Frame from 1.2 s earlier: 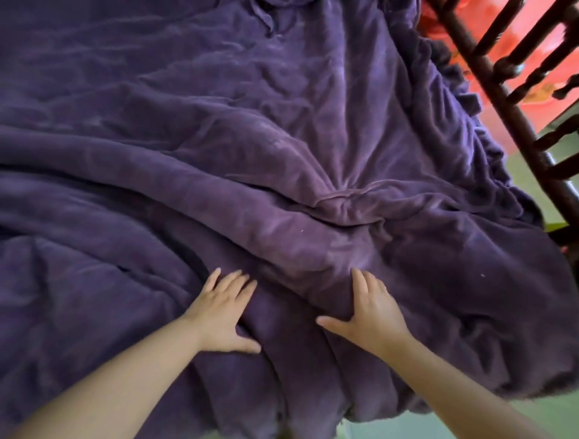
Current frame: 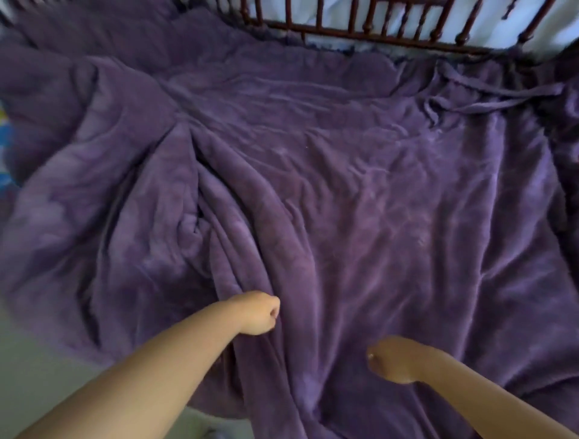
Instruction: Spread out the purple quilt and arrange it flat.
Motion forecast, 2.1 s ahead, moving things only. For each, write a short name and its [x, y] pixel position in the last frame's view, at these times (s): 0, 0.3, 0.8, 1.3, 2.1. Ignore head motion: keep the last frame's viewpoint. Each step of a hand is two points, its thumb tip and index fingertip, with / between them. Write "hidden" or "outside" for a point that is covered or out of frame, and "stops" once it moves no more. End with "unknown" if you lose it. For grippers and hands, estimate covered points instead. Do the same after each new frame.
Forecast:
purple quilt: [317, 217] [317, 217] [317, 217] [170, 115] outside
left hand: [272, 314]/[274, 315] [121, 255]/[129, 254] outside/[1, 172] [16, 108]/[42, 148] outside
right hand: [369, 357]/[375, 363] [233, 281]/[248, 289] [103, 177]/[112, 172] [115, 115]/[123, 81] outside

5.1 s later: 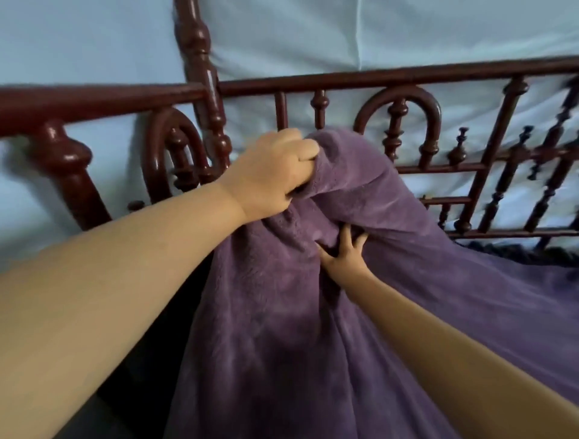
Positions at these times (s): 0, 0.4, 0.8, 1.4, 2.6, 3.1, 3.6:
purple quilt: [362, 308] [376, 335] [363, 351] [390, 410] hidden hidden hidden
left hand: [289, 176]/[285, 181] [217, 290]/[204, 268] [279, 348]/[265, 321] [304, 408]/[282, 370] unknown
right hand: [306, 242]/[343, 215] [309, 370]/[306, 340] [310, 370]/[305, 348] [332, 416]/[327, 385] unknown

